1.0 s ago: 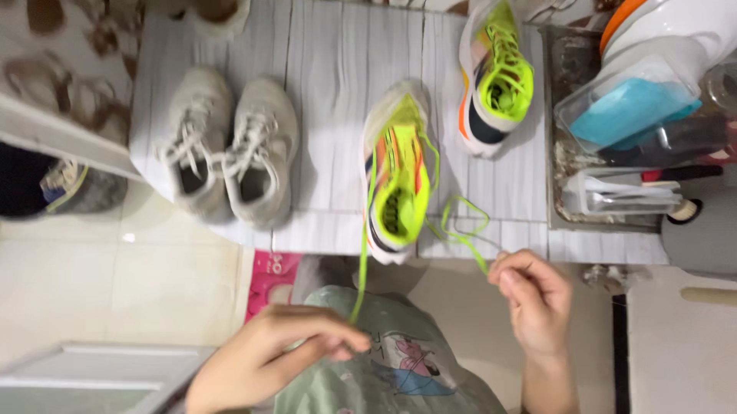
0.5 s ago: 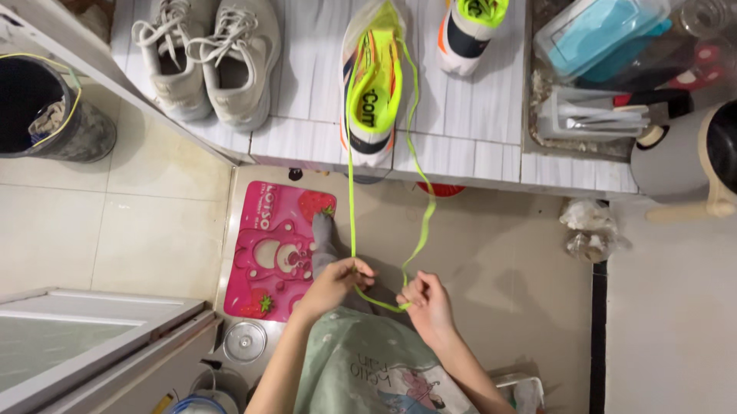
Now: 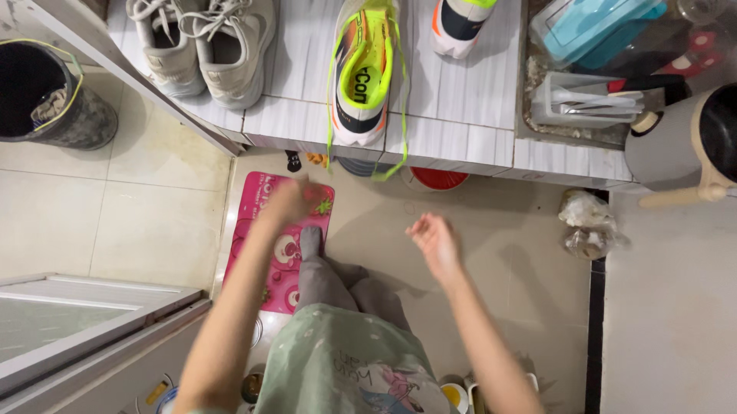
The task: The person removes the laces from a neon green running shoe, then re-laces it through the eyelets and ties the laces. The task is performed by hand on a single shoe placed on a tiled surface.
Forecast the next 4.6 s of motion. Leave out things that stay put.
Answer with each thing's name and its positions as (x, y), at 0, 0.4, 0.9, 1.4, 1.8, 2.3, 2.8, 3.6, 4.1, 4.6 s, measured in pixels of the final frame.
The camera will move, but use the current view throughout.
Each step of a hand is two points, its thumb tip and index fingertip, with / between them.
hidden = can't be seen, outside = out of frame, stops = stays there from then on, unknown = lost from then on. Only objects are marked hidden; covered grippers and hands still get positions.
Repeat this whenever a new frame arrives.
neon green shoelace: (404, 103) (407, 53) (406, 26) (402, 34) (392, 40) (392, 37) (391, 45) (411, 55) (406, 123) (384, 146)
left hand: (317, 201)/(319, 192) (336, 9)/(330, 4) (366, 4)/outside (362, 5)/(364, 2) (350, 6)/(348, 12) outside/(350, 13) (350, 3)/(349, 16) (322, 86)/(329, 98) (350, 158)/(357, 168) (357, 216)/(359, 216)
right hand: (430, 215)/(426, 218) (424, 79)/(419, 73) (407, 8)/(405, 4) (404, 9)/(401, 8) (393, 14)/(401, 13) (408, 3)/outside (413, 22)/(411, 28) (434, 90)/(427, 97) (389, 168)/(386, 169) (359, 208)/(357, 211)

